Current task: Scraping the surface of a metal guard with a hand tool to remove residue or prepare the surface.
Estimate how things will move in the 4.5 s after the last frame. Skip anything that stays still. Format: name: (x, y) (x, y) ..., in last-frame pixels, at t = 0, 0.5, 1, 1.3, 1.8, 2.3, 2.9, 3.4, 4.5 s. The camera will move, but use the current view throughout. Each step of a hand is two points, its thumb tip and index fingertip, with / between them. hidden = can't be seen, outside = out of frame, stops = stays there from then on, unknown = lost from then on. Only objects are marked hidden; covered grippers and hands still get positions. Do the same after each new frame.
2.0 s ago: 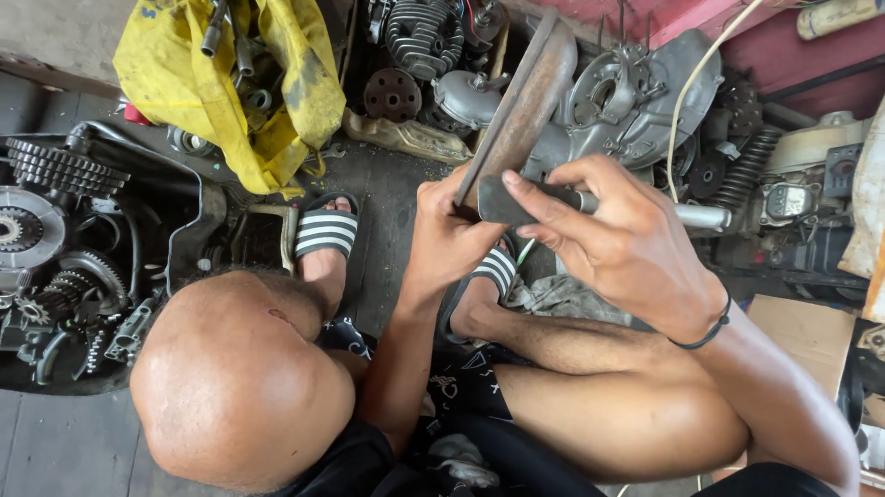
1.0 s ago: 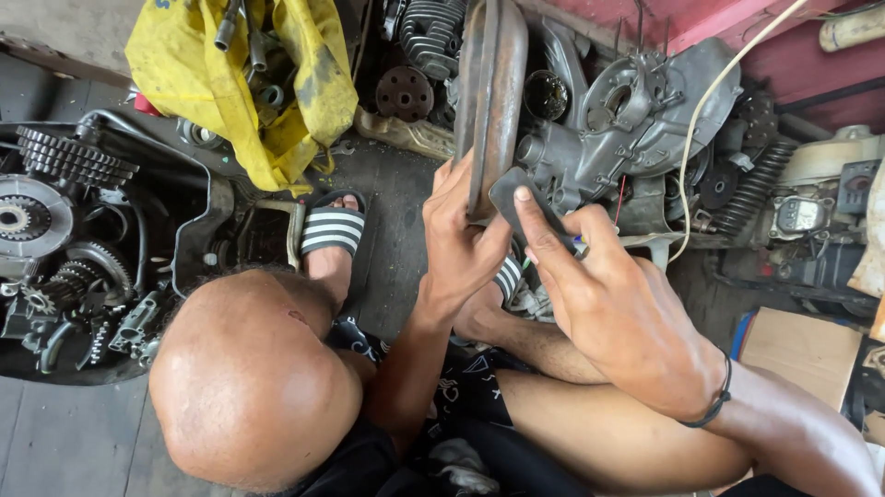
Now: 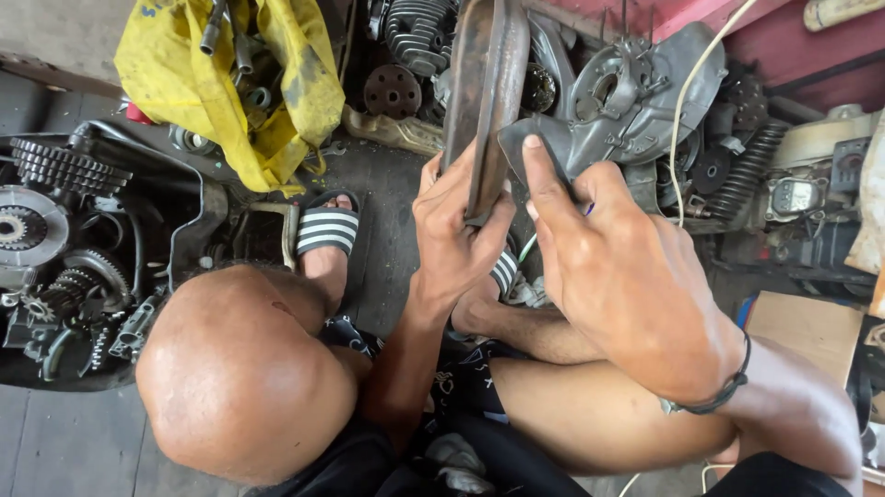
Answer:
rusty oblong metal guard: (487, 99) (497, 101) (500, 105) (522, 125) (515, 123) (524, 124) (513, 122) (528, 125) (536, 139)
dark-bladed scraper with silver handle: (559, 168) (566, 158) (573, 142) (622, 77) (567, 131) (574, 115) (553, 161) (557, 210) (626, 139)
left hand: (505, 202)/(506, 178) (509, 204)/(510, 188) (506, 200)/(510, 172) (517, 225)/(517, 217) (509, 226)/(503, 221) (509, 224)/(508, 220) (497, 224)/(499, 202) (502, 236)/(505, 221) (513, 243)/(508, 234)
right hand: (549, 224)/(530, 148) (552, 214)/(540, 139) (554, 186)/(544, 116) (612, 106)/(605, 35) (589, 147)/(563, 95) (610, 126)/(584, 80) (583, 173)/(540, 122) (574, 238)/(509, 186) (614, 147)/(578, 111)

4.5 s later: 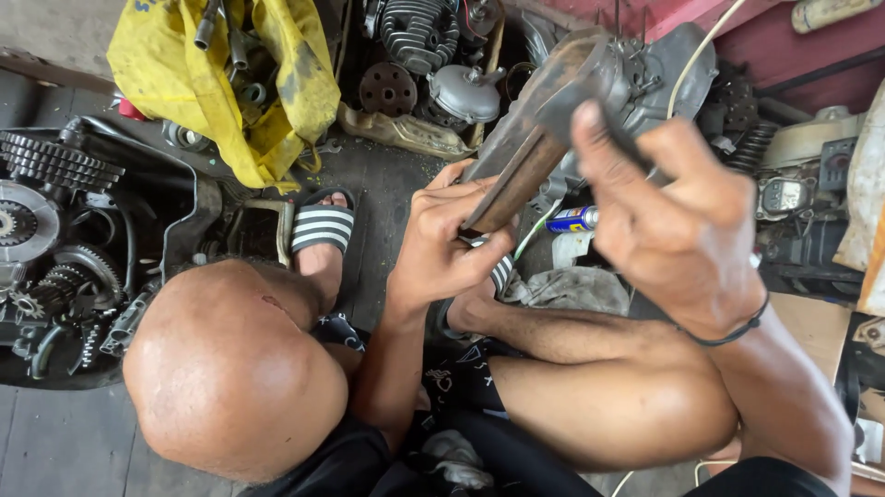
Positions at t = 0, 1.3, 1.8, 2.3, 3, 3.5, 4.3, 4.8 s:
rusty oblong metal guard: (531, 138) (530, 125) (529, 122) (523, 117) (521, 117) (525, 129) (525, 137) (522, 140)
dark-bladed scraper with silver handle: (619, 138) (559, 188) (562, 181) (547, 193) (541, 197) (573, 164) (614, 122) (598, 131)
left hand: (508, 242)/(504, 233) (499, 228)/(492, 226) (502, 228)/(505, 209) (503, 211)/(484, 220) (503, 208)/(498, 208) (498, 236)/(506, 220) (497, 233)/(509, 210) (497, 235)/(510, 212)
right hand: (608, 146)/(573, 109) (566, 197)/(504, 169) (567, 185)/(505, 161) (543, 190)/(486, 170) (553, 218)/(486, 179) (582, 181)/(517, 143) (614, 147)/(563, 95) (586, 162)/(540, 114)

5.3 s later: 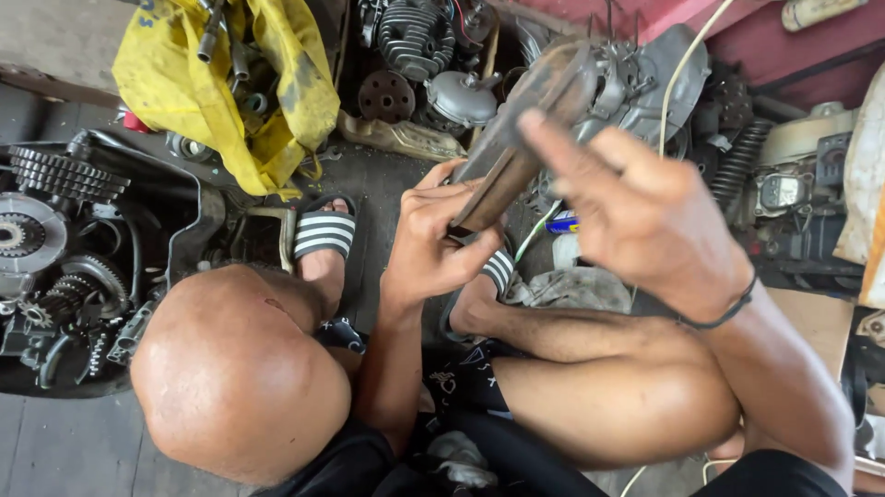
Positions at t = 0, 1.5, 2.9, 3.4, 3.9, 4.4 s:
rusty oblong metal guard: (517, 141) (517, 137) (493, 119) stops
dark-bladed scraper with silver handle: (570, 141) (602, 130) (570, 145) (597, 117) (578, 123) (578, 89)
left hand: (495, 233)/(505, 212) (495, 225)/(495, 205) (489, 208)/(488, 189) (487, 217)/(481, 194) (473, 210)/(469, 161) (480, 204)/(474, 138)
right hand: (578, 176)/(528, 122) (608, 158)/(553, 108) (578, 164)/(514, 124) (603, 141)/(545, 91) (579, 151)/(527, 105) (586, 111)/(589, 46)

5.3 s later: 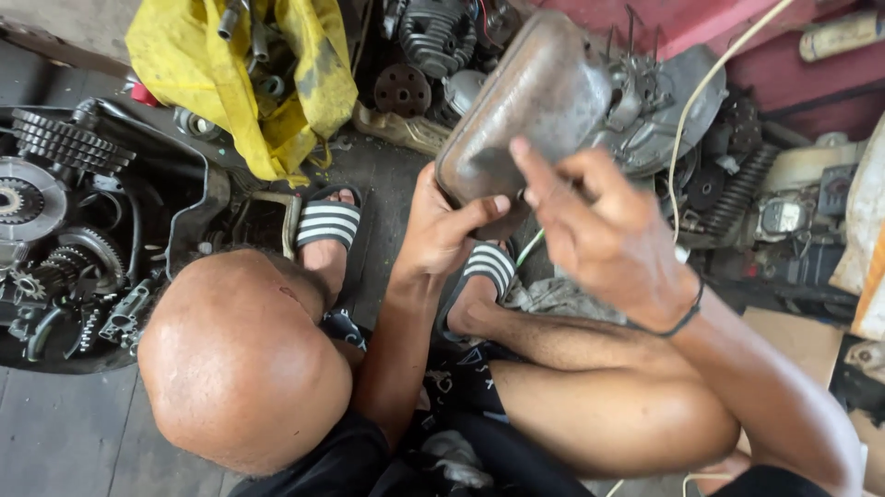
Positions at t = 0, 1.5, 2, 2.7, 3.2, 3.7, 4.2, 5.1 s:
rusty oblong metal guard: (526, 113) (520, 114) (526, 117) (537, 125) (533, 130) (523, 122) (528, 119) (505, 101)
dark-bladed scraper with silver handle: (532, 177) (553, 170) (560, 153) (554, 147) (557, 128) (589, 137) (576, 157) (549, 167)
left hand: (498, 206)/(500, 161) (520, 212)/(518, 189) (518, 217)/(512, 211) (519, 231)/(521, 213) (516, 224)/(511, 223) (509, 218)/(498, 221) (510, 221)/(506, 221) (508, 199)/(508, 203)
right hand: (542, 194)/(514, 148) (545, 182)/(522, 136) (572, 166)/(559, 117) (572, 164)/(558, 118) (576, 148)/(570, 96) (604, 159)/(601, 103) (589, 193)/(578, 123) (561, 195)/(545, 123)

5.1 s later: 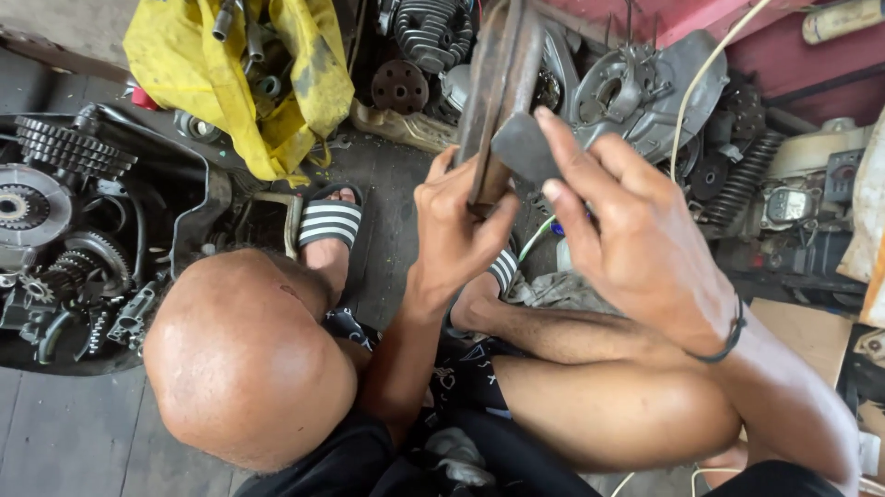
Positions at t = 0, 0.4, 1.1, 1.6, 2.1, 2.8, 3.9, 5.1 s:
rusty oblong metal guard: (498, 97) (511, 100) (540, 135) (554, 144) (554, 140) (564, 119) (456, 145) (554, 104)
dark-bladed scraper with silver handle: (542, 160) (541, 170) (547, 152) (723, 49) (663, 90) (658, 125) (560, 133) (663, 66)
left hand: (504, 194)/(503, 198) (508, 200)/(501, 203) (519, 233)/(533, 199) (522, 233)/(514, 229) (496, 201)/(500, 130) (481, 141)/(521, 125) (376, 147)/(421, 110) (536, 187)/(539, 166)
right hand: (555, 188)/(537, 116) (561, 197)/(538, 128) (559, 176)/(543, 120) (691, 67)/outside (636, 120)/(630, 39) (634, 77)/(647, 42) (530, 177)/(528, 118) (680, 101)/(680, 22)

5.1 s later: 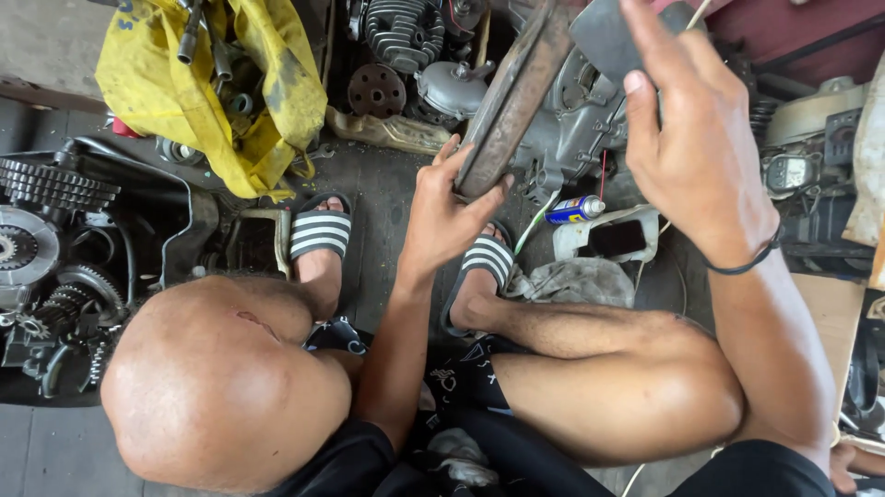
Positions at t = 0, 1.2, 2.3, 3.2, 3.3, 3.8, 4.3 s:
rusty oblong metal guard: (514, 97) (505, 97) (509, 111) (500, 113) (501, 118) (508, 119) (508, 119)
dark-bladed scraper with silver handle: (617, 47) (520, 213) (563, 131) (553, 133) (566, 115) (568, 119) (566, 130)
left hand: (505, 184)/(506, 162) (497, 200)/(491, 142) (497, 218)/(495, 168) (489, 219)/(487, 175) (488, 220)/(489, 177) stops
right hand: (639, 82)/outside (523, 239)/(485, 191) (571, 149)/(550, 103) (561, 148)/(543, 101) (570, 133)/(557, 87) (587, 136)/(558, 94) (584, 149)/(555, 104)

